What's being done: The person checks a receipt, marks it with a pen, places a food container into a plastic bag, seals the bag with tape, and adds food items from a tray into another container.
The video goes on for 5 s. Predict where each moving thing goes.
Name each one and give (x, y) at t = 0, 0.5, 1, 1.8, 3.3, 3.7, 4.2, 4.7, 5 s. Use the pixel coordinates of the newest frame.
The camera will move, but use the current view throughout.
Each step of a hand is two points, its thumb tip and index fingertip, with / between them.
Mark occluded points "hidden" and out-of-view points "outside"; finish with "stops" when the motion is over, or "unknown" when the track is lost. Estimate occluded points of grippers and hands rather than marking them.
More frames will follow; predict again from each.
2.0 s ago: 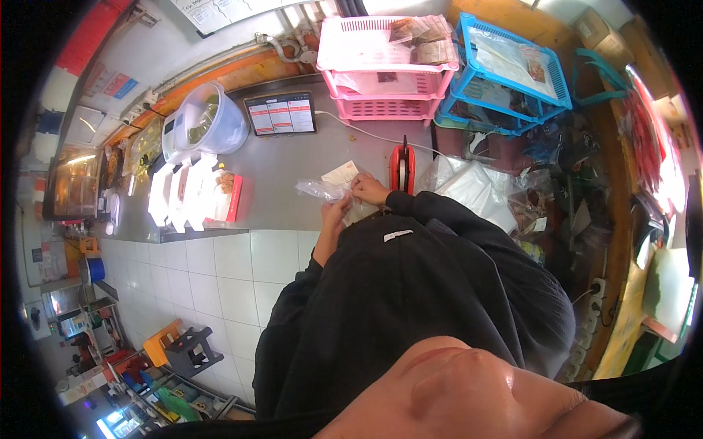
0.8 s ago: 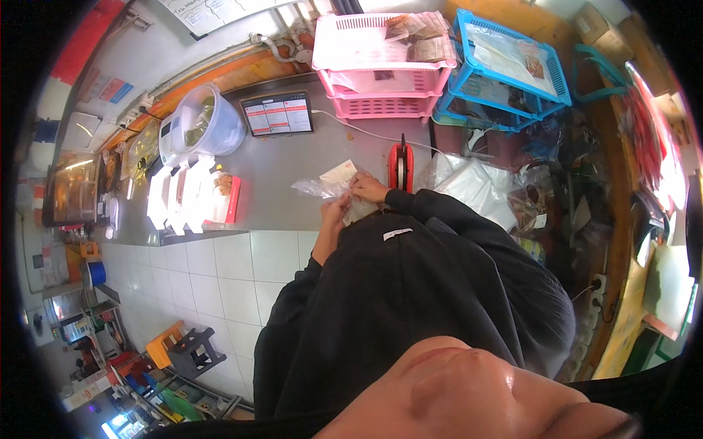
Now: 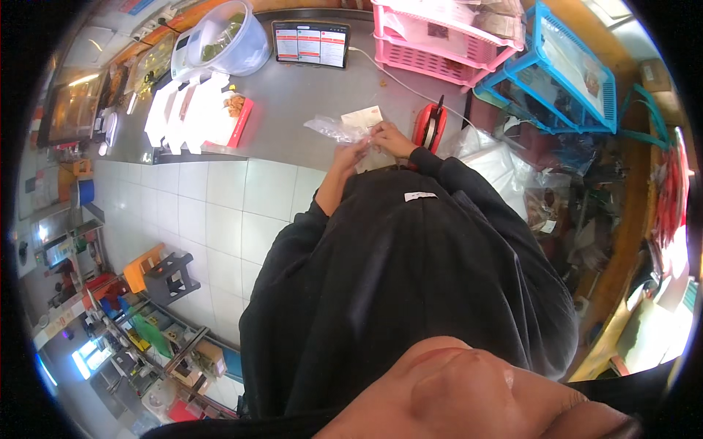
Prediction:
takeaway box in clear plastic bag: (366, 136) (367, 136) (366, 136) (367, 136) (367, 124) (387, 107) (399, 125) (405, 132) (395, 146)
left hand: (365, 141)/(366, 139) (365, 140)/(364, 142) (362, 139)/(361, 137) (362, 140)/(361, 137) (353, 129)/(354, 124) (358, 129)/(348, 104) (384, 157)/(372, 133) (387, 149)/(380, 132) (362, 136)/(357, 124)
right hand: (372, 142)/(378, 150) (372, 140)/(377, 148) (368, 137)/(371, 138) (371, 137)/(370, 138) (383, 131)/(376, 122) (410, 156)/(406, 145) (419, 161)/(421, 164) (411, 146)/(425, 131) (418, 161)/(422, 151)

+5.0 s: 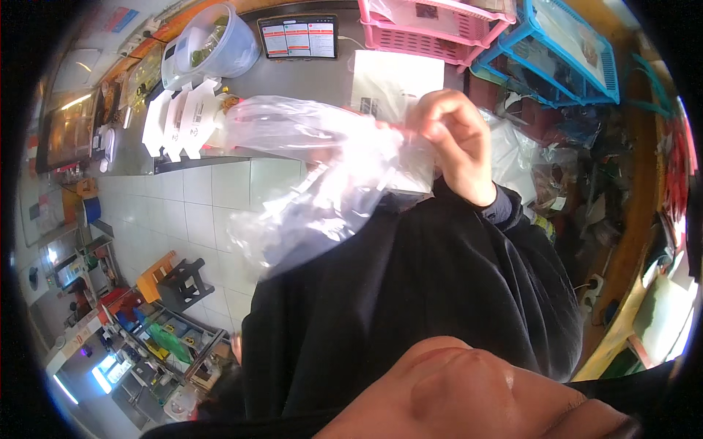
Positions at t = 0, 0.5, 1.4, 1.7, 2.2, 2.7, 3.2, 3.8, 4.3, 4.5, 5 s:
takeaway box in clear plastic bag: (391, 126) (413, 99) (324, 112) (304, 94) (392, 172) (478, 327) (500, 349) (516, 366) (563, 387) (586, 391) hidden
left hand: (357, 119)/(350, 107) (383, 120)/(388, 110) (283, 212)/(281, 197) (239, 202)/(260, 187) (358, 178)/(359, 175) (474, 302)/(480, 295) (512, 334)/(516, 331) (504, 357)/(530, 351) (513, 287)/(522, 274) (508, 288)/(514, 279) (475, 246)/(474, 241)
right hand: (417, 138)/(420, 128) (446, 144)/(440, 102) (359, 139)/(389, 98) (356, 133)/(394, 96) (358, 197)/(376, 189) (459, 333)/(455, 335) (480, 374)/(487, 383) (486, 362)/(501, 357) (541, 388)/(553, 384) (565, 397)/(576, 386) unknown

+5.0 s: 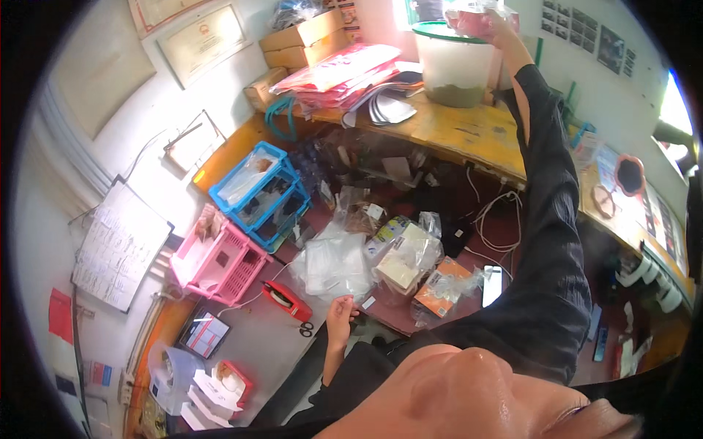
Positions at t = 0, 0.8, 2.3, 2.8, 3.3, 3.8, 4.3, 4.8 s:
printed paper receipt: hidden hidden (209, 310) (206, 334) (176, 343) (211, 299) (253, 288) (257, 282)
black pen: hidden hidden hidden (216, 320) (211, 312) (188, 407) (198, 425) (203, 419)
left hand: (348, 300)/(351, 298) (243, 375)/(244, 374) (210, 329)/(195, 327) (192, 336)/(197, 326) (162, 351)/(168, 323) (194, 315)/(204, 295) (235, 300)/(251, 289) (237, 298)/(253, 287)
right hand: (488, 22)/(487, 24) (277, 231)/(276, 226) (204, 312)/(204, 309) (218, 333)/(216, 322) (209, 324)/(209, 321) (185, 397)/(189, 401) (199, 428)/(206, 433) (207, 424)/(211, 427)

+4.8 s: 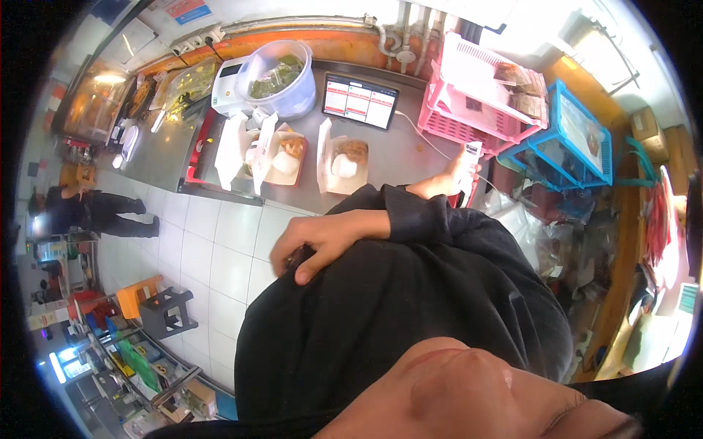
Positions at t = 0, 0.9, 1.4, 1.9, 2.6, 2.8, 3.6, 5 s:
printed paper receipt: (470, 165) (458, 165) (459, 166) (457, 164) (453, 164) (446, 166) (424, 109) (406, 126)
black pen: (297, 260) (321, 244) (308, 253) (326, 239) (322, 249) (318, 254) (449, 173) (495, 168)
left hand: (442, 144)/(457, 155) (445, 147)/(459, 158) (446, 146)/(459, 157) (448, 146)/(461, 157) (445, 144)/(458, 155) (442, 144)/(456, 155) (401, 88)/(436, 103) (356, 86)/(436, 74)
right hand: (303, 285)/(293, 275) (303, 272)/(298, 267) (299, 279)/(296, 272) (315, 259)/(308, 253) (311, 269)/(307, 262) (302, 276)/(296, 267) (484, 173)/(415, 169) (445, 156)/(448, 146)

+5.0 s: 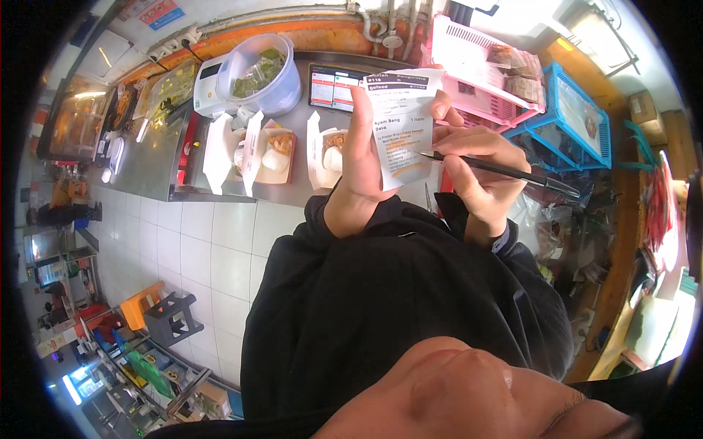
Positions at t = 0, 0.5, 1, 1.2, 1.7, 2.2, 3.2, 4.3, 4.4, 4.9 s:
black pen: (500, 170) (498, 164) (494, 171) (493, 172) (494, 176) (490, 187) (529, 170) (519, 163) stops
left hand: (343, 86)/(433, 67) (343, 87)/(437, 82) (347, 87)/(438, 83) (347, 87)/(438, 85) (354, 84)/(439, 71) (359, 82)/(446, 71) (362, 83)/(446, 77) (367, 84)/(444, 72) stops
right hand: (446, 157)/(448, 147) (444, 139)/(451, 131) (436, 152)/(440, 144) (431, 152)/(434, 144) (437, 158)/(439, 151) (437, 170)/(440, 166) (502, 149)/(503, 144) (487, 145)/(487, 141) (483, 145)/(483, 141) (478, 146)/(477, 142)

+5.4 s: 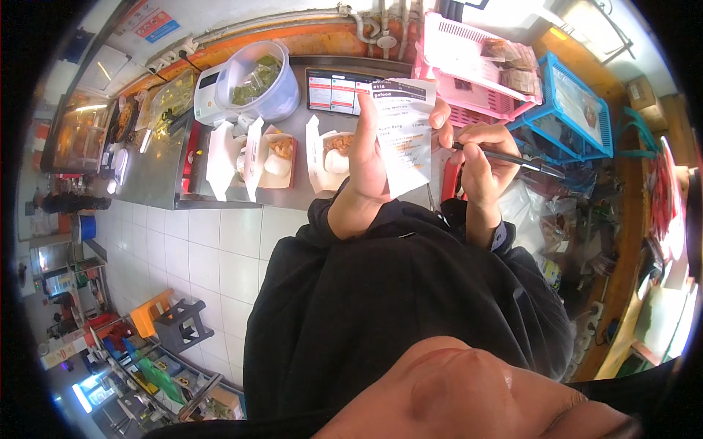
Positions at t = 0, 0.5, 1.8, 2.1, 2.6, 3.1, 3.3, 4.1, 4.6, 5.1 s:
black pen: (510, 158) (508, 157) (496, 146) (494, 146) (489, 143) (481, 151) (494, 155) (498, 170) stops
left hand: (355, 94)/(434, 80) (358, 93)/(436, 82) (364, 94)/(437, 86) (365, 96)/(436, 88) (367, 97)/(435, 92) (370, 94)/(433, 88) (358, 88)/(423, 80) (356, 93)/(427, 84) stops
right hand: (466, 143)/(467, 140) (464, 141)/(465, 138) (454, 136)/(454, 133) (452, 136)/(452, 134) (447, 133)/(446, 131) (465, 124)/(449, 131) (512, 142)/(458, 140) (509, 160)/(456, 152) (504, 159)/(453, 154) (501, 156)/(453, 155)

